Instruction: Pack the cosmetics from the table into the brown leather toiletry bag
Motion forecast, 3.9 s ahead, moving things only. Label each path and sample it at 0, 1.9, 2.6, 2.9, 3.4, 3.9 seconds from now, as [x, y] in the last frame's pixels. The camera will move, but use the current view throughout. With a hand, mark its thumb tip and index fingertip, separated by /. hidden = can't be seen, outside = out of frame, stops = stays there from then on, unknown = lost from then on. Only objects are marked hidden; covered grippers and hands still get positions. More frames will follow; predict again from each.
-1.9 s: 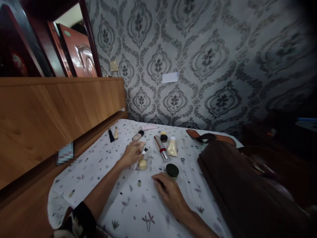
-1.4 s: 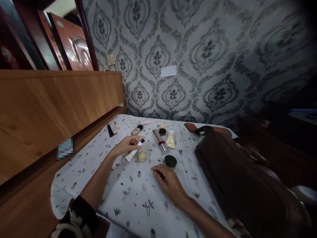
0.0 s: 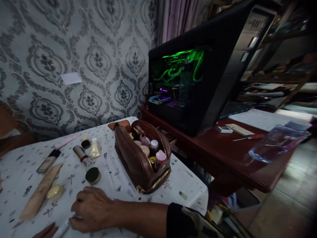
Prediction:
white tube with black cap: [63, 229] [116, 159] [148, 131] [146, 135] [144, 139] [143, 139]
right hand: [64, 229]/[76, 212] [120, 148]/[118, 148] [152, 122]/[149, 122] [147, 127]/[144, 128] [143, 134]/[147, 132] [146, 134]/[147, 134]

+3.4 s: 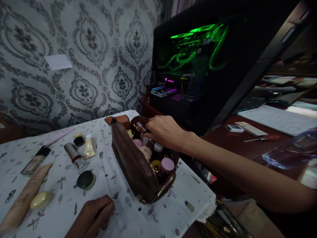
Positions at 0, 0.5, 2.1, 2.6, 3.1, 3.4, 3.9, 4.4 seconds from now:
white tube with black cap: [146, 139] [144, 139] [160, 149] [159, 149] [158, 148] [154, 136] [147, 140] [147, 140]
left hand: [113, 202]/[106, 223] [114, 203]/[107, 222] [137, 172]/[146, 157] [131, 178]/[143, 164] [131, 179]/[142, 159] stops
right hand: [145, 134]/[150, 131] [148, 135]/[149, 133] [166, 147]/[164, 154] unknown

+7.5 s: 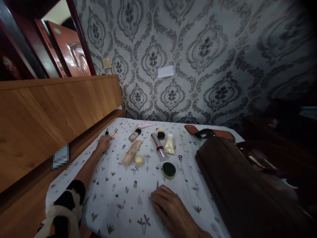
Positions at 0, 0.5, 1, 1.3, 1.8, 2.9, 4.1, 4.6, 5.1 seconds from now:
slim black tube with silver cap: [107, 133] [108, 135] [115, 136] [115, 136] [120, 137] [114, 139] stops
slim beige tube with silver cap: [113, 134] [116, 136] [117, 138] [118, 137] [121, 140] [112, 142] stops
cream tube with white cap: [170, 144] [170, 144] [170, 144] [170, 144] [170, 144] [170, 144] [174, 156] [183, 165] [176, 164]
left hand: [113, 140]/[111, 138] [112, 136]/[108, 136] [115, 142]/[113, 135] [117, 140]/[113, 135] [121, 140]/[119, 140] [161, 147]/[158, 142] [179, 161]/[174, 156] [181, 169]/[188, 166] [159, 147]/[162, 144]
right hand: [152, 199]/[152, 209] [152, 197]/[155, 209] [153, 198]/[154, 209] [152, 199]/[153, 209] [154, 199]/[156, 211] [170, 184]/[168, 167] [174, 180]/[170, 170] [181, 180]/[174, 172] [180, 177]/[179, 165]

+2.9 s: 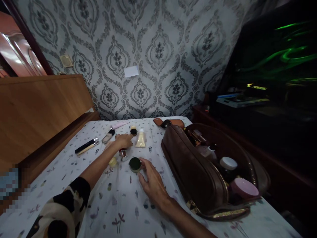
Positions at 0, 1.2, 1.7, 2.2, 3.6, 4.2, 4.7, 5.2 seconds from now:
foundation bottle with black cap: [108, 136] [108, 136] [108, 136] [108, 136] [104, 141] [104, 144] [100, 153] [101, 177]
cream tube with white cap: [141, 139] [144, 148] [151, 154] [145, 155] [146, 153] stops
left hand: [134, 143]/[131, 139] [149, 152]/[146, 148] [151, 159]/[156, 154] [129, 143]/[133, 140] [105, 155]/[106, 144] [101, 148]/[101, 144] [101, 155]/[99, 150] [100, 182]/[103, 173]
right hand: [141, 174]/[139, 160] [144, 170]/[140, 162] [148, 168]/[142, 163] [148, 166]/[147, 155] [145, 168]/[143, 165] stops

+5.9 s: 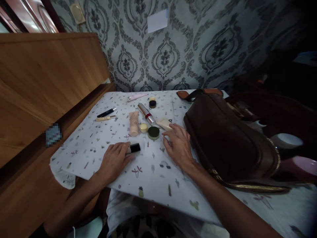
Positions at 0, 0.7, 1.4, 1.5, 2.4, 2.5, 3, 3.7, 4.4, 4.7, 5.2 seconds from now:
foundation bottle with black cap: [130, 149] [148, 156] [170, 148] [169, 147] [165, 148] [167, 149] [175, 146] [169, 141] hidden hidden [302, 97]
left hand: [131, 154]/[130, 145] [142, 160]/[144, 153] [167, 153]/[166, 141] [166, 154]/[166, 145] [165, 153]/[164, 137] [165, 153]/[163, 137] [170, 151]/[165, 141] [159, 144]/[152, 129] [258, 126]/[248, 94] [287, 129]/[283, 93] [225, 130]/[246, 127]
right hand: [165, 137]/[161, 135] [153, 144]/[154, 152] [169, 130]/[172, 142] [169, 131]/[172, 143] [166, 133]/[166, 144] [164, 133]/[163, 142] [170, 131]/[168, 137] [160, 138]/[168, 130] [281, 123]/outside outside [250, 103]/[257, 87]

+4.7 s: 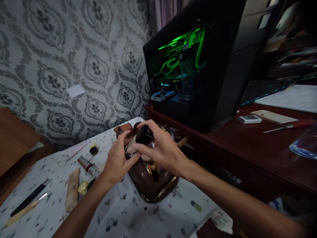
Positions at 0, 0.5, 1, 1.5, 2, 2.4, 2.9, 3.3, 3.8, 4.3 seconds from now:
foundation bottle with black cap: [139, 141] [133, 133] hidden hidden hidden hidden hidden hidden hidden hidden
slim beige tube with silver cap: [26, 210] [26, 210] [26, 210] [26, 210] [26, 210] [26, 210] [26, 210] [26, 210] [40, 198] [37, 206]
left hand: [138, 150]/[130, 131] [122, 162]/[130, 154] [122, 162]/[130, 154] [122, 163]/[130, 154] [122, 163]/[130, 154] [123, 163]/[130, 153] [123, 164]/[127, 149] [98, 170]/[99, 159] [38, 195]/[32, 191] [20, 207]/[24, 212]
right hand: [135, 144]/[136, 130] [130, 136]/[128, 126] [124, 139]/[121, 135] [122, 138]/[124, 133] [122, 137]/[122, 134] [137, 122]/[134, 122] [153, 188]/[141, 184] [109, 209]/[103, 215] [96, 197]/[96, 198] [98, 197]/[98, 198]

